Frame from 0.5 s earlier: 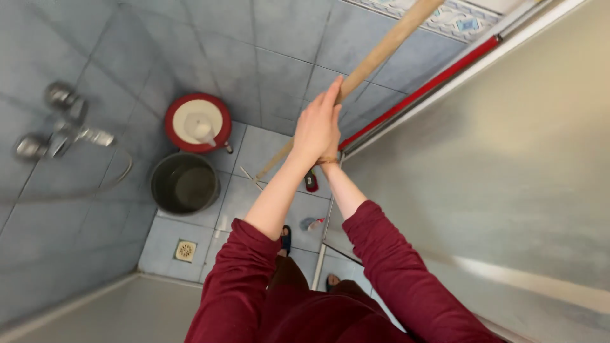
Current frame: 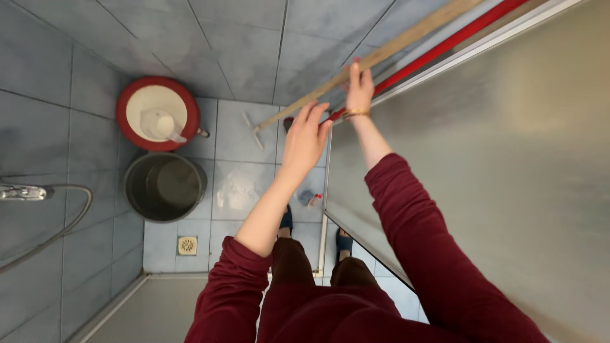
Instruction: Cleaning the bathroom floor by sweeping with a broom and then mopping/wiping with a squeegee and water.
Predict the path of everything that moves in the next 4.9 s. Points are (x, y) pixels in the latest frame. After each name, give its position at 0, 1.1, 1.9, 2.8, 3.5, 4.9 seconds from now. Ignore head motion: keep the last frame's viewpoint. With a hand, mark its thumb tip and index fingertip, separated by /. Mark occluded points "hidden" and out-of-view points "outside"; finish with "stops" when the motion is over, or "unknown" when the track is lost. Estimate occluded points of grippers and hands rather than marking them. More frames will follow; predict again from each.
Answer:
wooden-handled floor squeegee: (348, 74) (342, 92) stops
clear plastic jug: (160, 125) (160, 125) (167, 137) (266, 280) outside hidden
left hand: (329, 123)/(325, 104) (218, 177)/(212, 172) (184, 157)/(177, 151) (307, 283)/(292, 288) outside outside
right hand: (355, 63)/(354, 57) (266, 190)/(266, 173) (281, 198)/(280, 188) (292, 278)/(279, 281) outside unknown

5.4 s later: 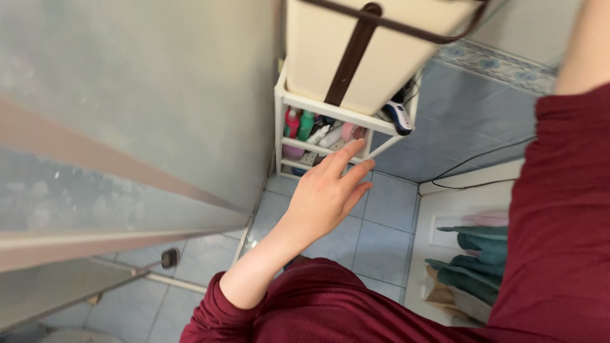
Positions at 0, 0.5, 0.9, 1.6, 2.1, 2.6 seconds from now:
left hand: (366, 186)/(369, 163) (336, 216)/(329, 195) (219, 332)/(209, 314) outside (164, 298)/(149, 280) (184, 280)/(179, 271)

